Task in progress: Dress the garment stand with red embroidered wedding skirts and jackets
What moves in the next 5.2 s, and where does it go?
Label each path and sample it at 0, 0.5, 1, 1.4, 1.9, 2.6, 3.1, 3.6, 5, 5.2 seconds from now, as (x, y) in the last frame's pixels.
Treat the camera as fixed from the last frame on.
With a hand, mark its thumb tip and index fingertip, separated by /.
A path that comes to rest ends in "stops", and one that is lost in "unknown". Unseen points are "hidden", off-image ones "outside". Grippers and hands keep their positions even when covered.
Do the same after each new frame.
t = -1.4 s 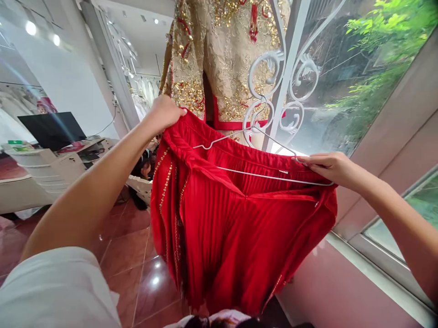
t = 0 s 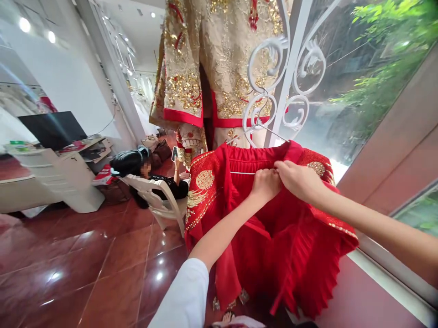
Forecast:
red embroidered pleated skirt: (264, 232) (260, 225) (258, 223) (246, 219) (239, 215) (252, 217) (245, 219) (249, 219) stops
white wire hanger: (259, 146) (257, 144) (257, 144) (252, 144) (248, 143) (256, 140) (249, 142) (254, 140) stops
left hand: (279, 179)/(276, 178) (232, 162)/(221, 148) (226, 149)/(221, 166) (211, 109)/(208, 133) (226, 150)/(217, 169) (243, 148)/(238, 140) (266, 176)/(263, 178) (257, 183)/(259, 176) (191, 225)/(205, 234) (212, 237)/(221, 244)
right hand: (282, 173)/(279, 170) (275, 136)/(270, 136) (251, 128)/(263, 138) (247, 127)/(261, 141) (246, 128)/(263, 141) (289, 153)/(295, 157) (305, 150)/(305, 159) (318, 230)/(314, 221) (333, 249)/(337, 256) (308, 268)/(315, 282)

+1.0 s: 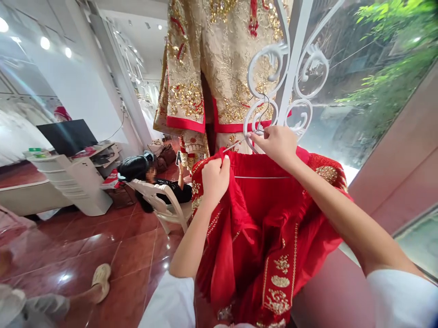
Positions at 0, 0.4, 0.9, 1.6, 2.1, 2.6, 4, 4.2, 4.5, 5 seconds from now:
red embroidered pleated skirt: (260, 232) (247, 229) (240, 225) (254, 225) (248, 227) (251, 228) (251, 224) (252, 223) (251, 223) (264, 230)
white wire hanger: (259, 149) (253, 149) (250, 148) (257, 145) (251, 147) (256, 145) stops
left hand: (226, 155)/(222, 172) (210, 116)/(207, 140) (226, 156)/(217, 176) (244, 154)/(239, 146) (269, 182)/(266, 183) (259, 189)/(262, 181) (192, 232)/(207, 241) (214, 245)/(223, 252) (243, 256)/(239, 255) (241, 258)/(243, 261)
right hand: (252, 132)/(265, 142) (248, 132)/(263, 146) (247, 134)/(265, 146) (293, 157)/(299, 161) (310, 155)/(310, 164) (326, 240)/(322, 229) (344, 260)/(349, 268) (317, 279)/(325, 296) (249, 247)/(246, 248) (240, 252)/(243, 263)

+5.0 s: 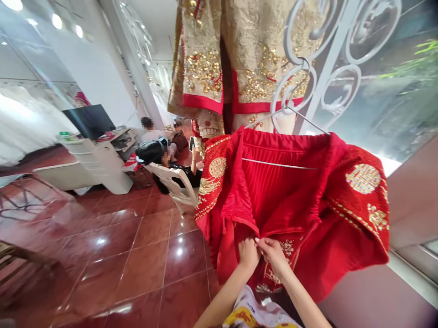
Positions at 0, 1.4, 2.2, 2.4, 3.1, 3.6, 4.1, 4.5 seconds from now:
red embroidered pleated skirt: (281, 219) (274, 212) (275, 211) (276, 211) (276, 212) (275, 211) (276, 204) (280, 207)
left hand: (254, 242)/(255, 246) (271, 210)/(268, 218) (262, 234)/(261, 230) (262, 227)/(265, 227) (261, 221)/(262, 214) (249, 219)/(249, 222) (226, 223)/(229, 220) (247, 207)/(234, 222)
right hand: (256, 238)/(258, 247) (277, 215)/(274, 213) (270, 226)/(273, 233) (270, 227)/(274, 235) (269, 233)/(272, 244) (269, 233)/(274, 243) (274, 232)/(281, 243) (303, 222)/(297, 215)

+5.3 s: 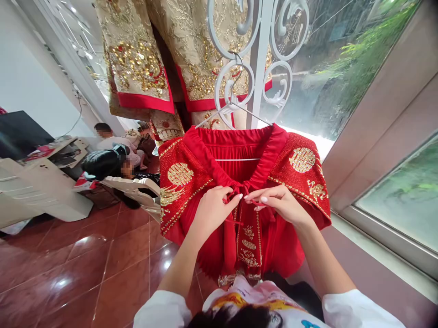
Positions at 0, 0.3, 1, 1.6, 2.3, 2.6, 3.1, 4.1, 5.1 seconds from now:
red embroidered pleated skirt: (243, 210) (243, 210) (243, 214) (243, 216) (242, 214) (243, 214) (243, 215) (246, 216) (246, 227)
left hand: (239, 195)/(237, 194) (238, 194)/(239, 198) (207, 159)/(202, 161) (219, 149)/(220, 151) (243, 169)/(240, 170) (223, 169)/(223, 173) (237, 162)/(233, 160) (239, 170)/(236, 166) (213, 160)/(214, 154)
right hand: (261, 199)/(255, 207) (244, 189)/(249, 191) (278, 163)/(281, 172) (264, 187)/(260, 190) (246, 163)/(240, 167) (266, 162)/(263, 166) (263, 162)/(265, 163) (255, 188)/(263, 186) (289, 160)/(284, 154)

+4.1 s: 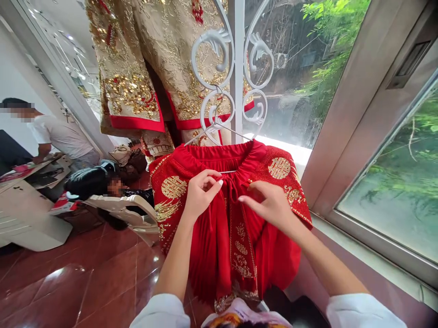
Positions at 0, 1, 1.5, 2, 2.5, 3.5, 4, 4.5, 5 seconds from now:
red embroidered pleated skirt: (233, 226) (232, 238) (234, 234) (234, 226) (236, 222) (230, 222) (226, 220) (215, 209) (275, 189)
left hand: (224, 182)/(222, 179) (200, 174)/(201, 168) (183, 144)/(185, 148) (162, 158)/(164, 170) (165, 153)/(173, 158) (185, 147)/(185, 163) (183, 150)/(181, 161) (181, 154)/(182, 148) unknown
right hand: (240, 199)/(248, 196) (267, 171)/(263, 166) (261, 139)/(262, 150) (283, 146)/(284, 157) (280, 137)/(278, 147) (264, 173)/(255, 146) unknown

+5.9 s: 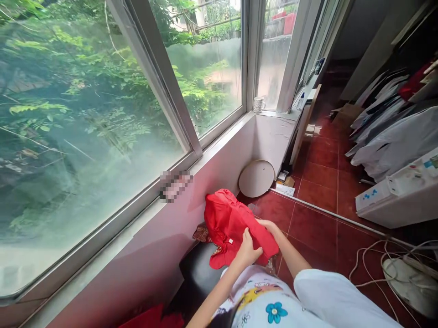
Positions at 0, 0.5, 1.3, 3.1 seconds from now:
red embroidered jacket: (236, 228) (232, 226) (199, 307) hidden

